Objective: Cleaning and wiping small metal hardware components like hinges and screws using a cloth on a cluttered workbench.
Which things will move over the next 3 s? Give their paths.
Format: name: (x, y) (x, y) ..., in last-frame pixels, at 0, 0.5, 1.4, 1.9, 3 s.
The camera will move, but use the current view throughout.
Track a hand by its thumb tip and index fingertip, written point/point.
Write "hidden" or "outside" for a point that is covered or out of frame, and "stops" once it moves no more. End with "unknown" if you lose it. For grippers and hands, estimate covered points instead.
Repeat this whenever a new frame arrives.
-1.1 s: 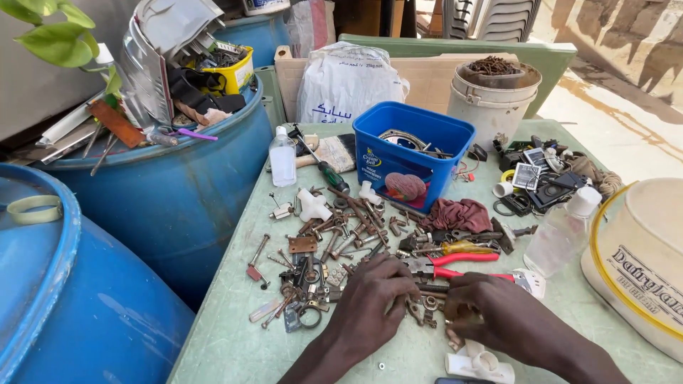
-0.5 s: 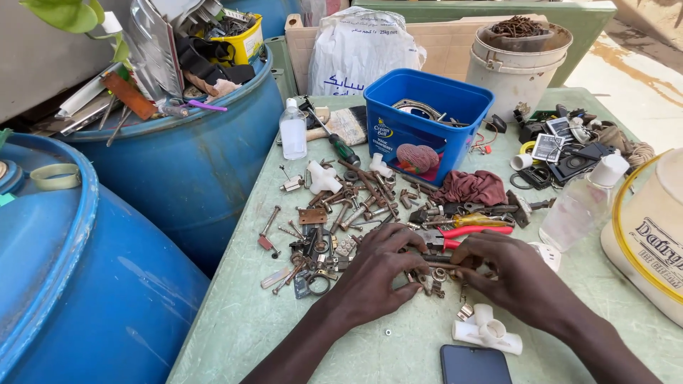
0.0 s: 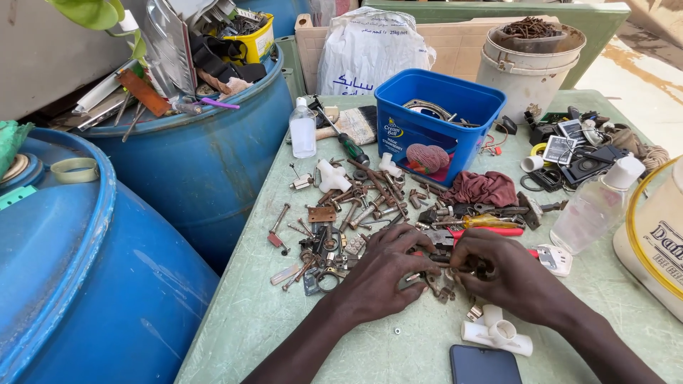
white plastic cross pipe fitting: (497, 334) (497, 334) (497, 334) (520, 301) (549, 293)
handful of small metal nuts and bolts: (425, 279) (383, 229) (351, 229) (364, 227) hidden
left hand: (424, 287)/(438, 275) (408, 228)/(409, 227) (357, 198)/(363, 206) (392, 223)/(383, 239) (440, 290)/(458, 292)
right hand: (458, 275)/(455, 273) (469, 288)/(494, 303) (437, 286)/(446, 303) (507, 320)/(508, 303) (562, 303)/(576, 311)

